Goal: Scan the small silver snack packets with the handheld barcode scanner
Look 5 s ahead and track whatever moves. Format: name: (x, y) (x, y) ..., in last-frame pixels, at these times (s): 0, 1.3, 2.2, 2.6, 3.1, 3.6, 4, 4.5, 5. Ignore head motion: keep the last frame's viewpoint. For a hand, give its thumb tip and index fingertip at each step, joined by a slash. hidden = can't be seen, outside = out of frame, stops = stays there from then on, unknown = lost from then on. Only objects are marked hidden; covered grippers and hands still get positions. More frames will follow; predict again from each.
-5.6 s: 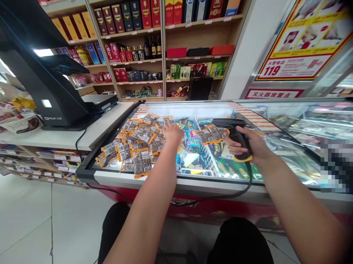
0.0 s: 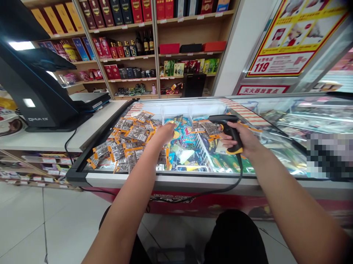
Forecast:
black and yellow barcode scanner: (229, 129) (224, 133) (253, 120) (277, 116) (291, 116) (307, 120) (303, 123) (290, 118) (273, 116)
silver snack packet with orange ends: hidden (177, 120) (201, 130) (206, 125) (216, 125) (213, 125) (214, 118) (211, 120) (211, 120)
left hand: (171, 130)/(175, 128) (175, 120)/(172, 121) (206, 141)/(198, 124) (220, 138)/(212, 123) (238, 144)/(224, 120) (254, 153)/(240, 126) (251, 138)/(234, 117) (178, 138)/(173, 130) (171, 142)/(174, 138)
right hand: (223, 124)/(224, 129) (222, 130)/(217, 138) (252, 113)/(247, 118) (285, 126)/(269, 122) (246, 126)/(247, 122) (331, 126)/(268, 120) (248, 125)/(254, 124) (248, 125)/(255, 114) (288, 118)/(269, 115)

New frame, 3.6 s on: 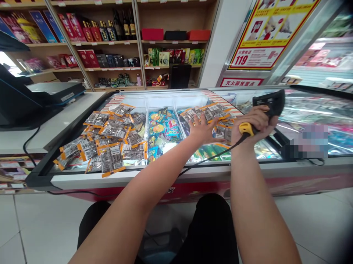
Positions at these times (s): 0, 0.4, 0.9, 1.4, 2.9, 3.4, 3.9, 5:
black and yellow barcode scanner: (266, 109) (264, 112) (255, 108) (243, 107) (230, 99) (256, 102) (252, 104) (204, 114)
silver snack packet with orange ends: hidden hidden hidden (148, 135) (159, 116) (163, 117) (177, 116) (178, 112)
left hand: (226, 142)/(216, 117) (225, 128)/(212, 108) (157, 131)/(152, 123) (151, 136)/(154, 131) (156, 118)/(157, 111) (166, 124)/(166, 115) (174, 124)/(176, 118) (160, 115)/(159, 115)
right hand: (282, 114)/(237, 110) (220, 116)/(226, 114) (220, 115)/(227, 104) (254, 108)/(240, 106) (235, 98)/(226, 99) (221, 118)/(222, 113) (218, 122)/(220, 118) (200, 108)/(199, 116)

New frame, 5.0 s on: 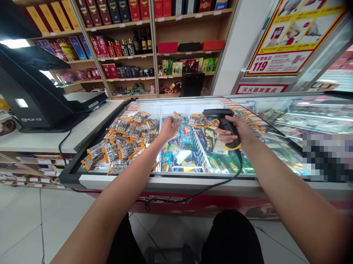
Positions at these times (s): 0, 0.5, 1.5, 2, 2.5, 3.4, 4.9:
black and yellow barcode scanner: (225, 123) (226, 124) (230, 120) (226, 125) (219, 132) (223, 125) (220, 127)
silver snack packet with orange ends: (178, 120) (176, 121) (191, 124) (191, 124) hidden hidden hidden
silver snack packet with orange ends: (151, 137) (151, 137) (158, 137) (172, 123) (174, 122) (194, 127) (196, 127)
silver snack packet with orange ends: hidden hidden (153, 164) (153, 164) (153, 164) hidden (173, 124)
left hand: (176, 123)/(176, 122) (178, 124)/(175, 121) (164, 137)/(162, 132) (168, 125)/(168, 125) (174, 122)/(171, 123) (192, 141)/(197, 134) (169, 131)/(166, 130)
right hand: (220, 117)/(219, 125) (224, 117)/(221, 126) (228, 116)/(224, 122) (223, 121)/(218, 127) (215, 129)/(213, 138) (218, 121)/(221, 128) (217, 122)/(214, 132)

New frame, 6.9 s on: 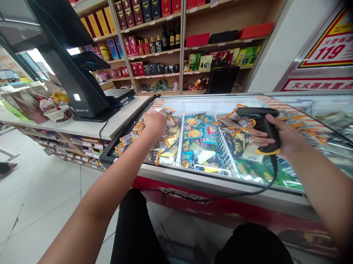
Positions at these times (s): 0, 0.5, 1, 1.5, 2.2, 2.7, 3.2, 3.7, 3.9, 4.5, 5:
black and yellow barcode scanner: (264, 125) (263, 125) (250, 133) (251, 134) (252, 132) (252, 133) (248, 134) (246, 135) (246, 134) (245, 135) (251, 131)
silver snack packet with orange ends: hidden (173, 123) (197, 116) (199, 119) (224, 136) (227, 136) stops
silver snack packet with orange ends: hidden hidden hidden hidden hidden hidden (186, 131) (191, 118) (192, 120) (195, 121) (204, 134)
left hand: (166, 125)/(163, 121) (172, 130)/(171, 123) (198, 122)/(194, 115) (201, 125)/(196, 118) (225, 150)/(222, 136) (168, 126)/(166, 123) (187, 128)/(183, 122) (192, 118)/(186, 115) (194, 118)/(187, 117) (198, 120)/(190, 116) (202, 138)/(205, 135)
right hand: (258, 114)/(252, 126) (256, 116)/(251, 127) (248, 126)/(245, 140) (248, 126)/(242, 139) (249, 122)/(245, 136) (248, 123)/(243, 136) (244, 127)/(240, 138) (244, 127)/(238, 139) (244, 127)/(239, 139) (244, 128)/(239, 140) (247, 123)/(242, 136)

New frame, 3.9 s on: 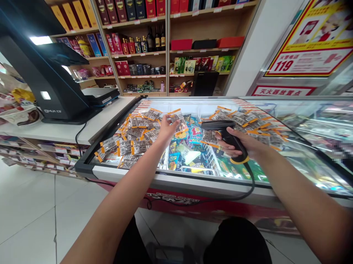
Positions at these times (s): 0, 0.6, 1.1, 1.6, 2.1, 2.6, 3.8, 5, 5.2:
black and yellow barcode scanner: (227, 135) (226, 136) (230, 131) (235, 127) (234, 129) (234, 130) (229, 132) stops
silver snack packet with orange ends: (178, 122) (180, 123) (189, 136) (208, 133) (210, 134) hidden hidden hidden hidden
silver snack packet with orange ends: hidden hidden hidden hidden (159, 134) (179, 117) (196, 134) (208, 135) (208, 135)
silver snack packet with orange ends: hidden hidden hidden hidden hidden hidden hidden (142, 108) (161, 119)
left hand: (179, 120)/(173, 118) (183, 121)/(175, 118) (187, 139)/(191, 136) (203, 144)/(201, 133) (149, 137)/(162, 133) (176, 122)/(175, 121) (193, 138)/(188, 129) (143, 113)/(143, 112) (157, 109)/(159, 111)
right hand: (224, 128)/(221, 140) (224, 129)/(220, 140) (227, 124)/(223, 136) (230, 120)/(227, 131) (229, 121)/(225, 132) (228, 122)/(225, 133) (227, 126)/(224, 137) (223, 127)/(222, 138) (224, 128)/(222, 139)

